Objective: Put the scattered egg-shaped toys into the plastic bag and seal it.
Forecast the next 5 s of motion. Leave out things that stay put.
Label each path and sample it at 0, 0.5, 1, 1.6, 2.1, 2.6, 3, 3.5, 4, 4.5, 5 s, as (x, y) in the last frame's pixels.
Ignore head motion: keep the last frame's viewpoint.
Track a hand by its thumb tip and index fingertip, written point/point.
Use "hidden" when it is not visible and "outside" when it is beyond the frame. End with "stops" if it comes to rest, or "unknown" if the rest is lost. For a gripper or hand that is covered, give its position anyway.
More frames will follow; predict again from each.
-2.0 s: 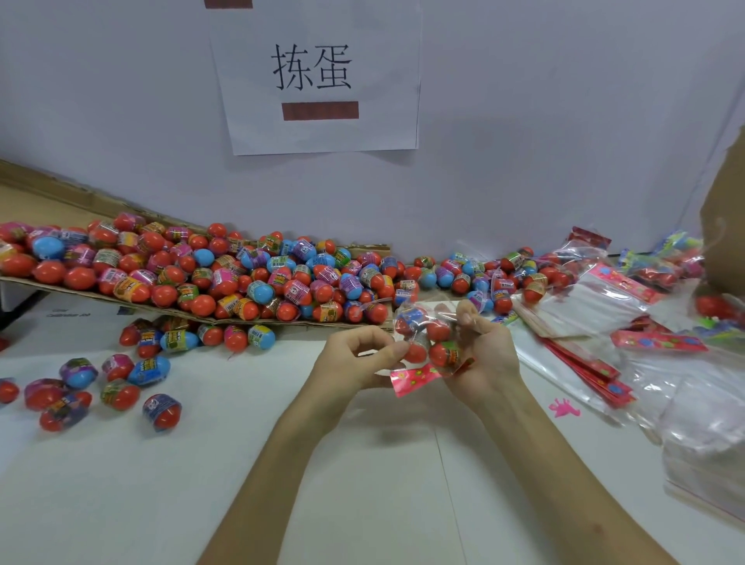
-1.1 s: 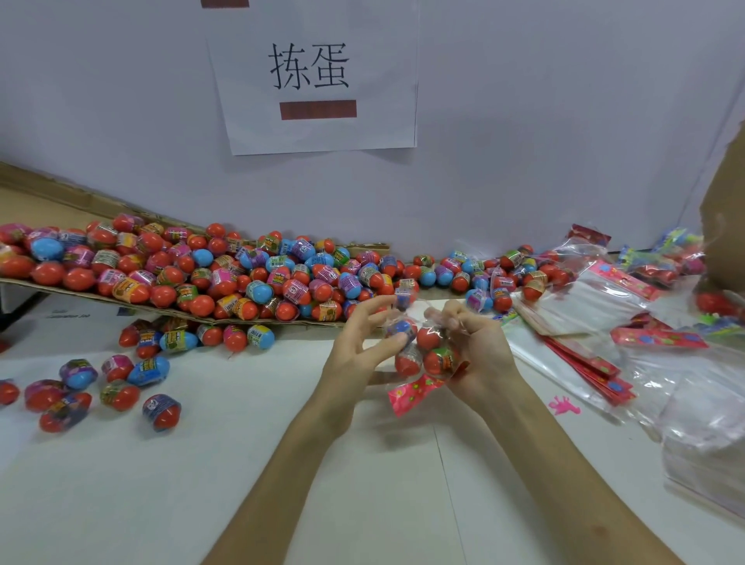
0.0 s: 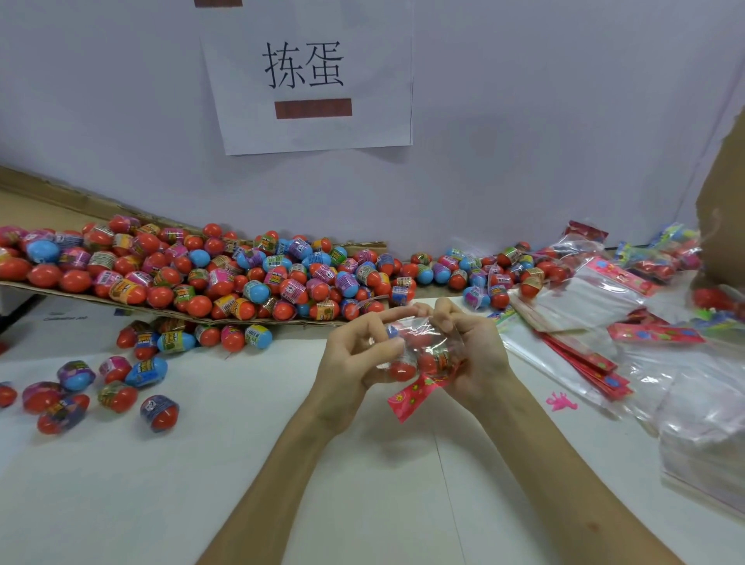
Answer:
clear bag of toy eggs with red header: (421, 358) (419, 355) (407, 342) (393, 325) (387, 322) (381, 319) (386, 320) (392, 321) (385, 320) (391, 317) (405, 335)
left hand: (406, 343)/(393, 354) (408, 356)/(389, 350) (391, 334)/(381, 327) (373, 314)/(367, 285) (363, 315)/(357, 290) (356, 316)/(348, 295) (361, 323)/(356, 297) (368, 325)/(362, 298) (362, 321)/(354, 304) (362, 318)/(358, 290) (384, 313)/(384, 305)
right hand: (428, 324)/(441, 329) (439, 299)/(434, 326) (424, 306)/(401, 296) (415, 308)/(388, 286) (407, 319)/(388, 296) (407, 305)/(402, 313) (409, 310)/(402, 307) (417, 303)/(399, 301) (405, 312)/(388, 312) (414, 304)/(401, 299) (407, 303)/(416, 296)

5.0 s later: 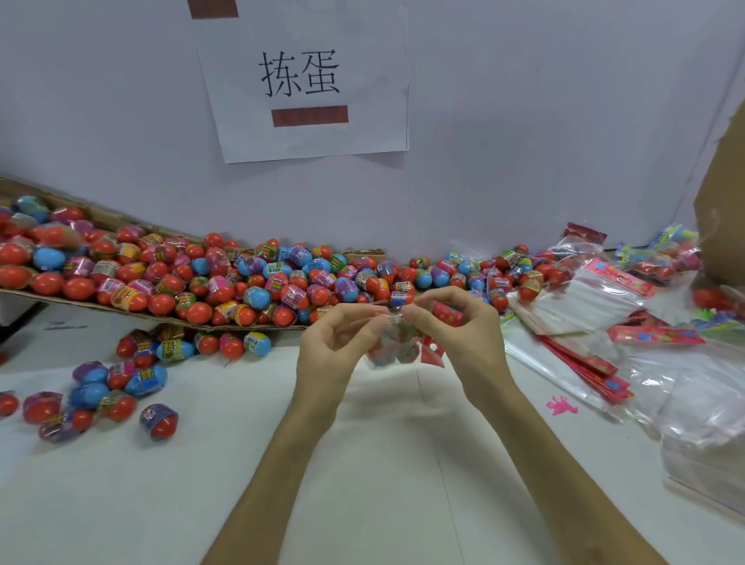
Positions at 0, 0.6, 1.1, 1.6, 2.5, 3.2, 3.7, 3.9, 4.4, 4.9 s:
clear bag of toy eggs with red header: (403, 340) (390, 339) (394, 358) (394, 368) (380, 361) (396, 345) (403, 339) (403, 336) (405, 346) (382, 323)
red toy egg with purple-blue label: (160, 422) (160, 422) (160, 422) (160, 422) (160, 422) (150, 424) (195, 385) stops
red toy egg with blue label: hidden hidden hidden hidden (214, 497) (244, 454) hidden hidden hidden hidden
left hand: (381, 319)/(382, 311) (354, 316)/(360, 316) (367, 326)/(368, 329) (382, 331)/(384, 328) (363, 323)/(367, 316) (311, 444)/(212, 356) (380, 350)/(313, 297) (371, 345)/(325, 300) (386, 326)/(385, 310) (373, 336)/(359, 316)
right hand: (404, 308)/(413, 301) (410, 306)/(415, 310) (412, 328)/(405, 311) (401, 330)/(402, 334) (397, 322)/(396, 322) (420, 308)/(419, 315) (426, 305)/(424, 312) (427, 302)/(425, 308) (416, 305)/(417, 311) (429, 314)/(422, 282)

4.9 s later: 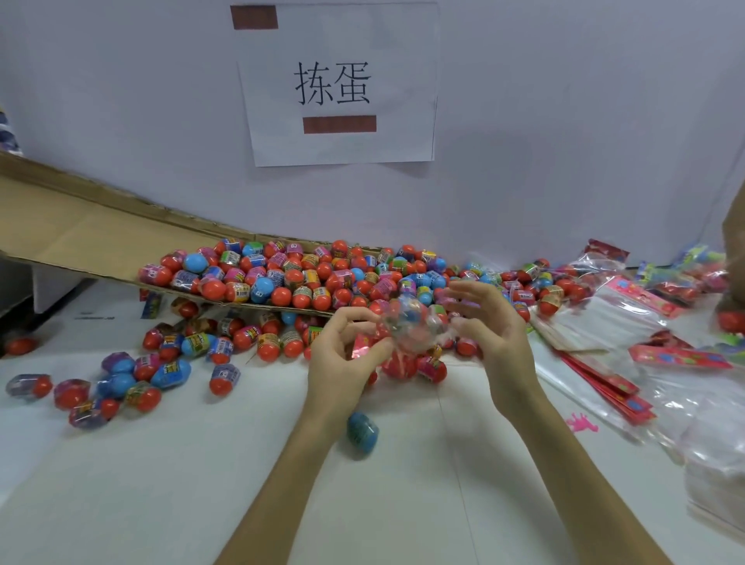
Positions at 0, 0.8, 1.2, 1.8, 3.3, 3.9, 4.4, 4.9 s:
clear bag of toy eggs with red header: (405, 330) (408, 348) (403, 357) (390, 357) (397, 362) (401, 357) (403, 366) (403, 366)
left hand: (394, 342)/(382, 322) (377, 319)/(390, 323) (371, 323)/(381, 327) (410, 343)/(402, 326) (395, 347)/(399, 341) (392, 345)/(391, 349) (407, 350)/(401, 358) (397, 340)/(398, 351)
right hand: (452, 324)/(446, 291) (444, 308)/(439, 313) (433, 316)/(423, 314) (414, 343)/(413, 342) (410, 355)/(416, 328) (414, 348)/(423, 317) (411, 360)/(412, 329) (411, 360)/(415, 330)

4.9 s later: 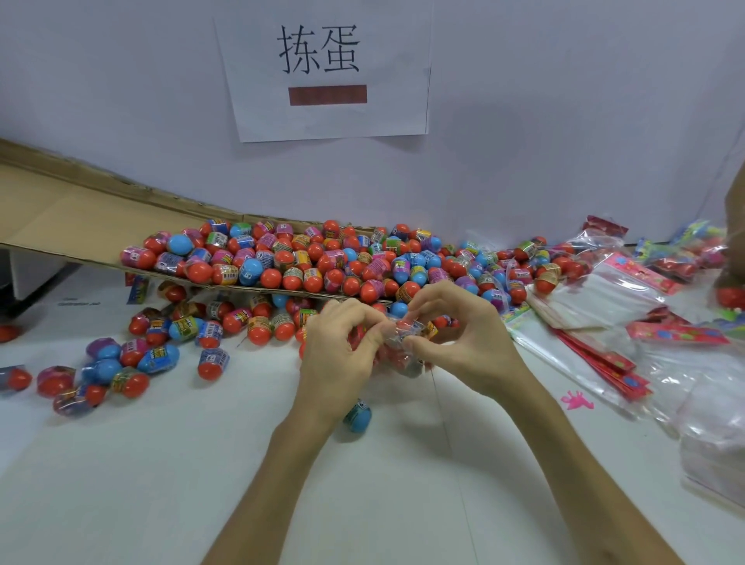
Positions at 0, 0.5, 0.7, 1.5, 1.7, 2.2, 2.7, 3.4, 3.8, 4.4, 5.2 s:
clear bag of toy eggs with red header: (396, 346) (392, 350) (387, 347) (398, 347) (394, 346) (622, 122) hidden hidden hidden hidden hidden
clear plastic bag with red header: (612, 292) (612, 292) (612, 292) (612, 292) (612, 292) (612, 292) (612, 292) (612, 292) (612, 292) (619, 294) (429, 335)
blue toy egg with green label: (357, 417) (357, 417) (357, 417) (357, 417) (357, 417) (357, 417) (357, 417) (472, 299) (470, 321) (474, 408) (474, 408)
red toy egg with olive label: (129, 383) (129, 383) (129, 383) (129, 383) (129, 383) (129, 383) (129, 383) (129, 383) (129, 383) (129, 383) (152, 386)
left hand: (390, 320)/(391, 332) (383, 317)/(389, 304) (381, 319)/(386, 313) (405, 326)/(402, 314) (387, 323)/(392, 317) (349, 299)/(374, 306) (323, 295)/(349, 310) (335, 306)/(360, 323) (365, 316)/(384, 334) (374, 311)/(383, 327) (215, 339)/(185, 302)
right hand: (405, 340)/(408, 310) (406, 324)/(405, 309) (413, 325)/(407, 317) (410, 322)/(407, 329) (402, 331)/(397, 313) (625, 189)/(594, 194) (413, 320)/(402, 320) (456, 303)/(458, 291) (480, 314)/(483, 275) (576, 315)/(569, 312) (429, 404)/(424, 399)

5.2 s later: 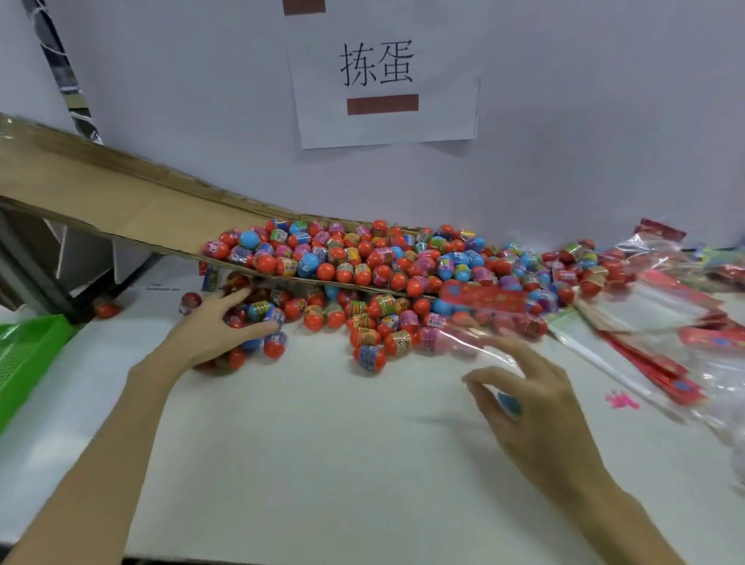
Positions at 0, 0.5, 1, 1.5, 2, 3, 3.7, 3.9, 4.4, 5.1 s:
clear plastic bag with red header: (477, 324) (490, 325) (502, 188) (479, 339) (465, 271) (394, 400) (475, 196) (493, 188) (525, 228) (443, 324)
red toy egg with green label: hidden (421, 349) (523, 356) stops
red toy egg with purple-blue label: (275, 345) (409, 419) (422, 428) (422, 428) hidden hidden hidden hidden hidden hidden
red toy egg with olive label: (229, 359) (307, 388) (339, 386) (339, 386) (339, 386) (298, 405) hidden hidden hidden hidden
red toy egg with gray-blue label: hidden (260, 363) (260, 363) (260, 363) (260, 363) (268, 349) hidden hidden hidden hidden
left hand: (280, 322)/(251, 290) (425, 366)/(409, 327) (447, 346)/(440, 320) (455, 365)/(456, 319) (438, 371)/(444, 323) (339, 442)/(337, 343) (489, 280)/(484, 271) (470, 234)/(460, 209) (470, 246)/(461, 223) (437, 299)/(443, 299)
right hand: (473, 391)/(468, 385) (486, 340)/(485, 345) (502, 155)/(495, 160) (463, 396)/(458, 397) (478, 323)/(476, 314) (405, 465)/(401, 471) (499, 222)/(495, 221) (508, 189)/(513, 192) (543, 226)/(539, 226) (497, 282)/(493, 275)

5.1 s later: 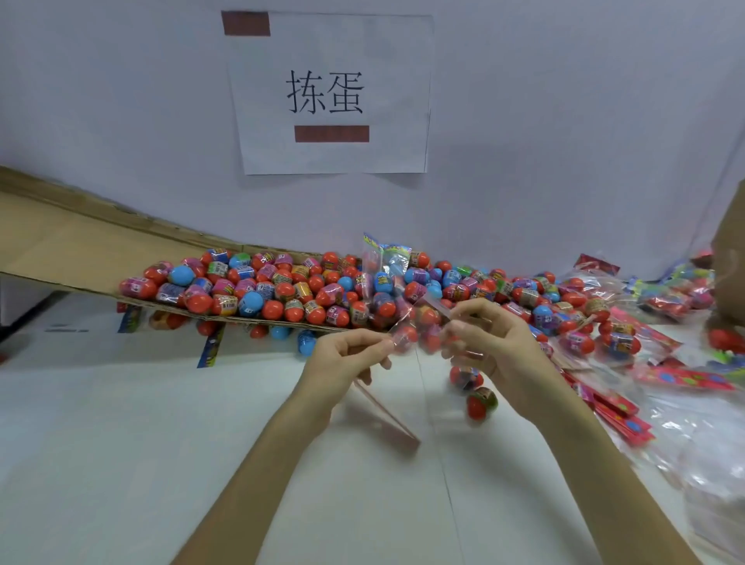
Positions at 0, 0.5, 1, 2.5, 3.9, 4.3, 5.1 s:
clear plastic bag with red header: (393, 379) (380, 395) (395, 404) (398, 442) (385, 438) (382, 441) (388, 449)
red toy egg with green label: (481, 403) (481, 403) (481, 403) (442, 350) (407, 396) (410, 405) (414, 409)
red toy egg with dark blue label: (466, 377) (466, 377) (466, 377) (466, 377) (466, 377) (455, 348) (406, 374)
left hand: (389, 343)/(395, 343) (384, 335)/(388, 337) (408, 369)/(414, 358) (421, 399)/(421, 373) (405, 367)/(403, 370) (408, 374)/(408, 377) (419, 382)/(417, 370)
right hand: (451, 326)/(446, 317) (429, 354)/(426, 347) (418, 372)/(415, 367) (442, 358)/(437, 344) (460, 343)/(441, 328) (454, 354)/(440, 331) (418, 372)/(413, 353)

